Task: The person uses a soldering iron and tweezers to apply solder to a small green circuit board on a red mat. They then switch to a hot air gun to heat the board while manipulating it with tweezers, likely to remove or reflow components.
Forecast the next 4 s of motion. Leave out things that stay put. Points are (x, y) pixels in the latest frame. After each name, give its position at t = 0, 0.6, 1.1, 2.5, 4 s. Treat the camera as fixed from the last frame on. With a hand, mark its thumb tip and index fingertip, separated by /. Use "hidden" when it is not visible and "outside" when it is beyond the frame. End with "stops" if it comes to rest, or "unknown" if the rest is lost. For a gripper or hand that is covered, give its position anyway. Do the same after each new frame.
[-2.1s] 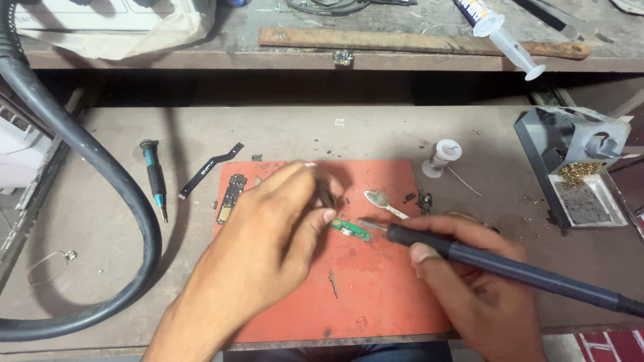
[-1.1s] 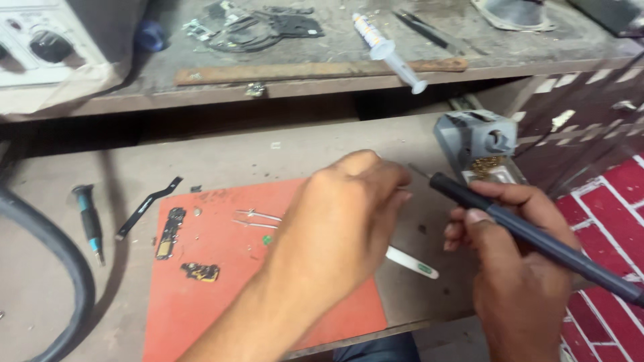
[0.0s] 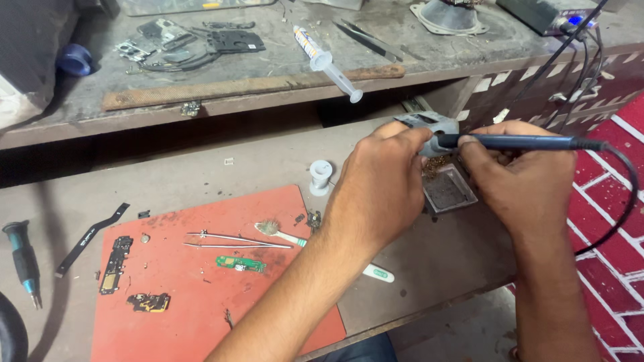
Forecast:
soldering iron with dark blue handle: (508, 143) (506, 158) (466, 149) (466, 149) hidden
metal tweezers: (238, 241) (238, 241) (238, 241) (208, 266) (200, 212)
left hand: (414, 156)/(429, 134) (413, 156)/(427, 135) (418, 159)/(429, 133) (124, 241)/(129, 212) (111, 268)/(117, 255)
right hand: (468, 141)/(474, 138) (457, 163)/(482, 130) (455, 178)/(459, 188) (200, 281)/(198, 270) (160, 247)/(160, 230)

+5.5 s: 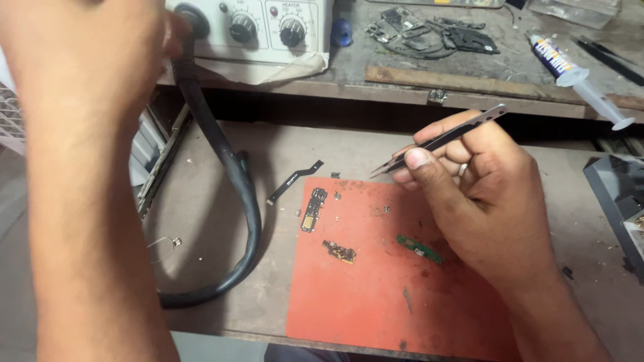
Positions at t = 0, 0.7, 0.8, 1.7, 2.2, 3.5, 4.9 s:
metal tweezers: (441, 140) (443, 141) (441, 140) (437, 145) (434, 145) (544, 163) (505, 244)
black hot air gun with hose: hidden hidden hidden hidden hidden (245, 104) (343, 160)
left hand: outside (83, 18)/(106, 47) outside/(113, 20) outside/(105, 17) outside/(107, 22) (156, 145)/(163, 109) (383, 188)/(370, 158)
right hand: (416, 153)/(418, 142) (417, 155)/(421, 140) (414, 154)/(418, 143) (411, 158)/(417, 150) (407, 158)/(411, 145) (508, 169)/(512, 156) (485, 252)/(482, 233)

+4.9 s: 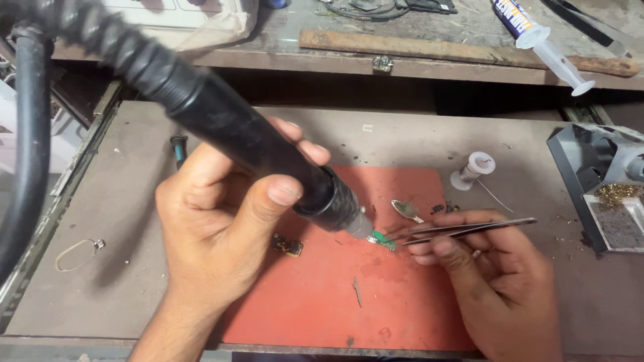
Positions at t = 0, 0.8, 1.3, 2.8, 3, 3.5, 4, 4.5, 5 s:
metal tweezers: (463, 230) (456, 236) (455, 240) stops
black hot air gun with hose: (257, 143) (302, 136) (309, 144) (307, 147) stops
left hand: (295, 177)/(288, 139) (339, 182)/(328, 137) (347, 181)/(333, 139) stops
right hand: (442, 240)/(439, 219) (437, 247)/(434, 227) (432, 250)/(431, 233) (429, 253)/(426, 237) stops

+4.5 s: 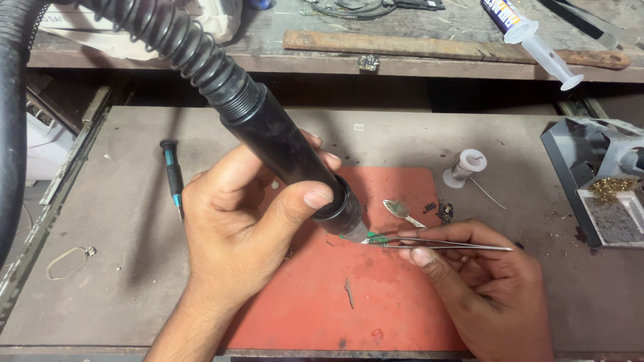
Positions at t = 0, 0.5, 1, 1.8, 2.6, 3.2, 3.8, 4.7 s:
black hot air gun with hose: (284, 150) (284, 150) (284, 150) (280, 150) (280, 150) (259, 145) (252, 137) (248, 135)

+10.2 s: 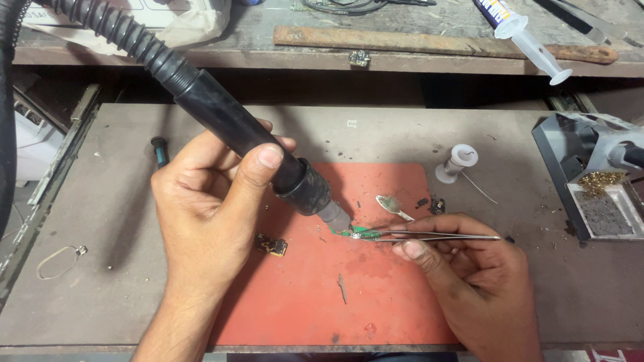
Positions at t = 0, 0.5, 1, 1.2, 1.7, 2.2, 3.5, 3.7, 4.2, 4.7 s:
left hand: (274, 149)/(275, 141) (273, 149)/(271, 141) (274, 148)/(272, 139) (272, 148)/(271, 138) (273, 150)/(271, 138) (282, 159)/(276, 136) (281, 159)/(272, 136) (280, 159)/(272, 134) (281, 159)/(272, 136) (286, 162)/(277, 138)
right hand: (412, 246)/(409, 227) (412, 244)/(408, 227) (410, 251)/(407, 228) (412, 249)/(412, 226) (419, 247)/(423, 227) stops

